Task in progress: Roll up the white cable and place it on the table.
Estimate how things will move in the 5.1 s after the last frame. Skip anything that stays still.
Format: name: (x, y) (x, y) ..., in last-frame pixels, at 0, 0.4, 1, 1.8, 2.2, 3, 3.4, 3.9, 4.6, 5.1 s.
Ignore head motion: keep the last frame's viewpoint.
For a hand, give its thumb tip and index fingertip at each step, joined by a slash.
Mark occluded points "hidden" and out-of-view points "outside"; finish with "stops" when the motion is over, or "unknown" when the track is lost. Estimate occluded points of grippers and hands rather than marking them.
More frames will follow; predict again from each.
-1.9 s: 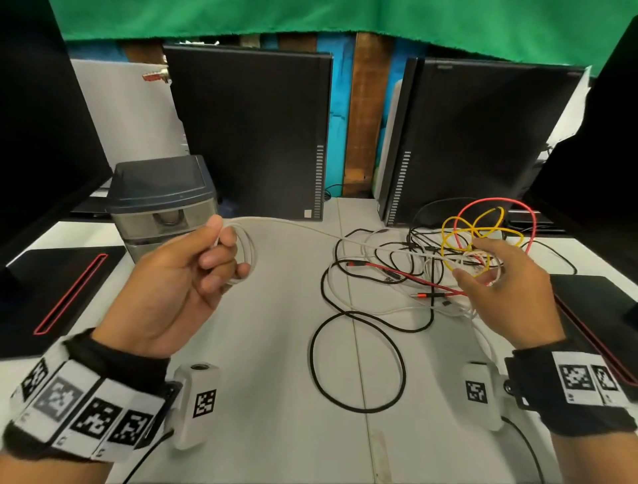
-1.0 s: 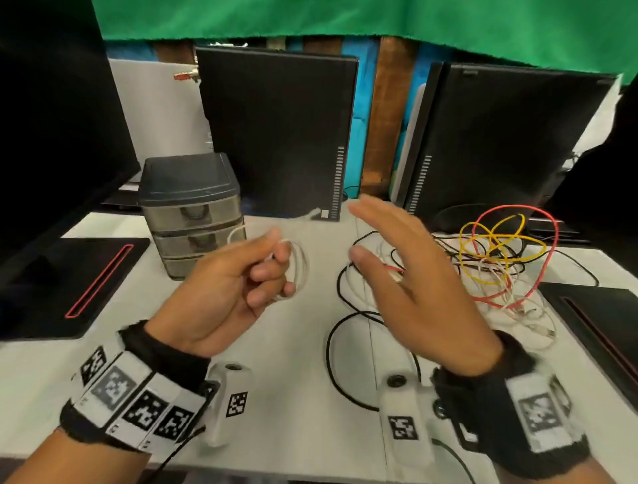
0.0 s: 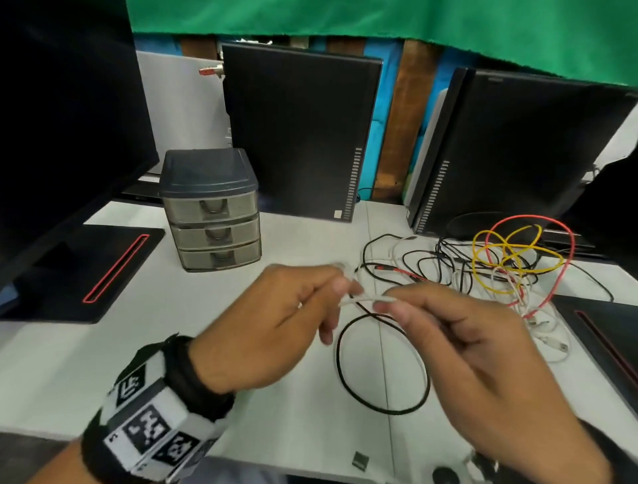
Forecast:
white USB cable: (351, 291) (310, 254) (390, 312) (342, 309) (345, 308) (357, 301) (340, 296) (350, 288) (289, 283) (294, 270)
left hand: (339, 278)/(342, 317) (282, 207)/(348, 233) (362, 300)/(381, 347) (332, 256)/(322, 300) (327, 262)/(317, 306) (349, 266)/(352, 315) (317, 254)/(333, 300) (328, 259)/(337, 292) (276, 243)/(278, 232) (283, 254)/(304, 266)
right hand: (399, 315)/(370, 313) (352, 340)/(331, 343) (431, 313)/(400, 321) (380, 303)/(377, 308) (387, 302)/(374, 296) (346, 327)/(347, 317) (342, 333)/(352, 361) (358, 289)/(356, 285) (304, 272)/(305, 271) (298, 255)/(308, 245)

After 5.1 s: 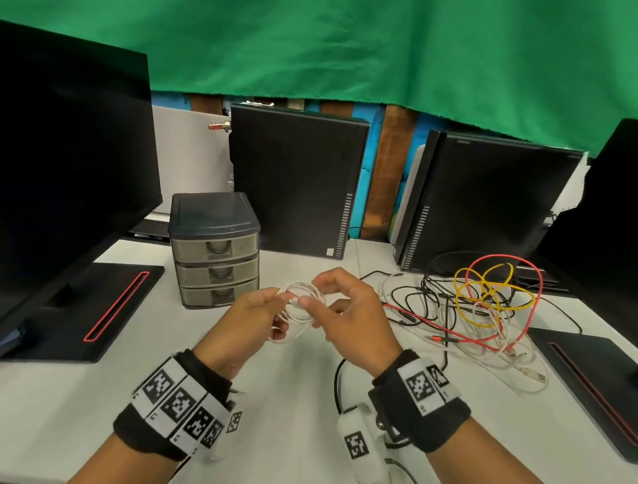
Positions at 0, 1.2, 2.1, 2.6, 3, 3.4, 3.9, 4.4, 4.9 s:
white USB cable: (297, 307) (302, 306) (315, 325) (310, 315) (308, 302) (301, 286) (300, 306) stops
left hand: (286, 292)/(305, 304) (287, 273)/(317, 274) (307, 300)/(302, 330) (297, 291)/(296, 320) (296, 280)/(297, 304) (284, 270)/(292, 289) (287, 272)/(281, 305) (289, 271)/(288, 303) (294, 298)/(293, 319)
right hand: (301, 294)/(310, 285) (311, 298)/(315, 274) (336, 285)/(340, 299) (348, 294)/(342, 302) (328, 299)/(296, 296) (290, 333)/(311, 260) (288, 355)/(272, 345) (346, 273)/(338, 257) (315, 292)/(315, 284)

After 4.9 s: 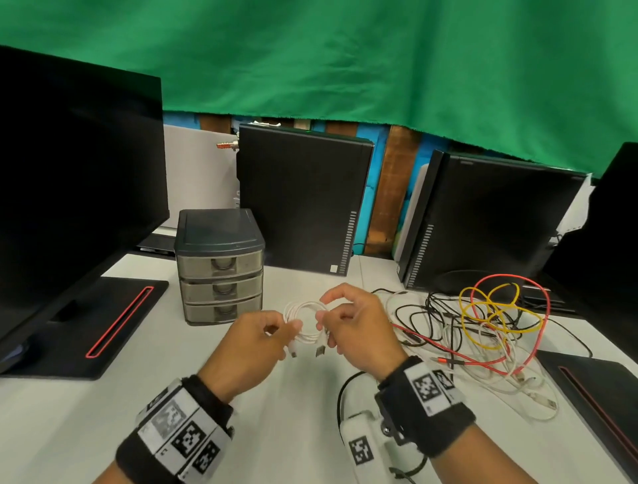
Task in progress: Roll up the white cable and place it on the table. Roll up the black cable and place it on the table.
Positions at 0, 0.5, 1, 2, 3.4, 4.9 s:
white USB cable: (306, 322) (297, 348) stops
thick black cable: (354, 399) (354, 399) (354, 399) (418, 435) (395, 339) (505, 291)
left hand: (298, 317)/(296, 339) (280, 306)/(277, 298) (325, 334)/(327, 328) (449, 377)/(424, 376) (365, 310)/(379, 324) (440, 278)/(446, 271)
right hand: (318, 312)/(319, 303) (313, 328)/(320, 320) (417, 331)/(412, 330) (455, 389)/(456, 400) (526, 359)/(531, 342) (527, 340)/(540, 306)

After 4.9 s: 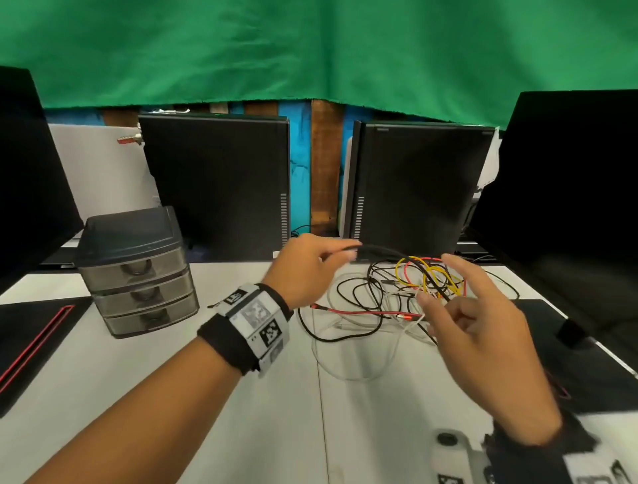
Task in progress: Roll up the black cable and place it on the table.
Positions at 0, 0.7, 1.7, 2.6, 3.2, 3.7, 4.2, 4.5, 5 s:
thick black cable: (384, 251) (294, 313) (261, 390) (268, 367) (269, 346) (263, 357) (267, 344) (293, 413) (253, 324)
left hand: (351, 249)/(359, 240) (271, 312)/(284, 341) (279, 350)/(295, 386) (273, 336)/(313, 355) (271, 334)/(298, 356) (250, 316)/(301, 326) (285, 348)/(295, 378) (297, 377)/(339, 400) (251, 308)/(275, 349)
right hand: (423, 295)/(435, 261) (347, 342)/(333, 328) (336, 340)/(316, 316) (327, 339)/(306, 328) (266, 418)/(258, 406) (309, 354)/(298, 350) (290, 412)/(286, 416) (325, 382)/(321, 369) (277, 415)/(264, 417)

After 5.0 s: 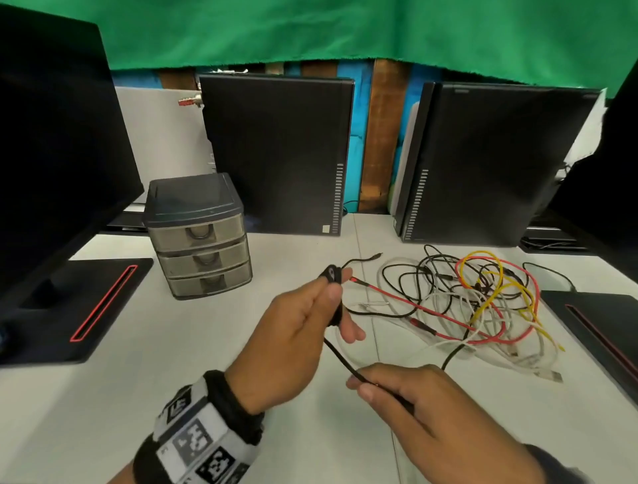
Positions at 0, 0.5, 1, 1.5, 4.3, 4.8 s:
thick black cable: (333, 294) (390, 367) (309, 271) (374, 277) (266, 185) (119, 136)
left hand: (333, 278)/(354, 322) (386, 342)/(398, 410) (286, 252)/(330, 243) (412, 295)/(398, 304) (317, 192)/(288, 206) (169, 118)/(143, 168)
right hand: (359, 391)/(342, 391) (423, 319)/(407, 317) (364, 373)/(339, 355) (413, 337)/(396, 346) (329, 291)/(331, 236) (548, 148)/(545, 184)

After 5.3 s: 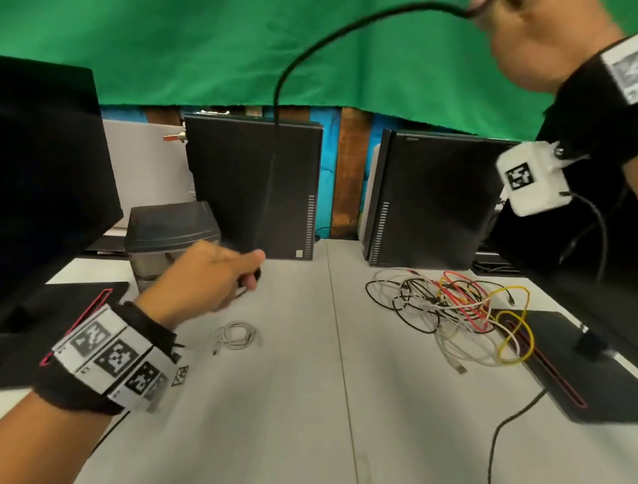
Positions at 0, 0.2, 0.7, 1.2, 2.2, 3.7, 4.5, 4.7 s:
thick black cable: (253, 269) (285, 347) (282, 380) (266, 299) (281, 333) (196, 214) (187, 175) (199, 183)
left hand: (262, 249)/(253, 290) (316, 321)/(286, 361) (303, 342)/(285, 388) (240, 272)/(284, 276) (263, 312)/(303, 310) (230, 227)/(223, 209) (237, 206)/(229, 197) (236, 217)/(224, 203)
right hand: (472, 3)/(476, 30) (351, 67)/(387, 94) (263, 256)/(247, 271) (315, 350)/(297, 345) (308, 357)/(286, 360) (232, 406)/(227, 388) (195, 372)/(177, 367) (362, 274)/(355, 282)

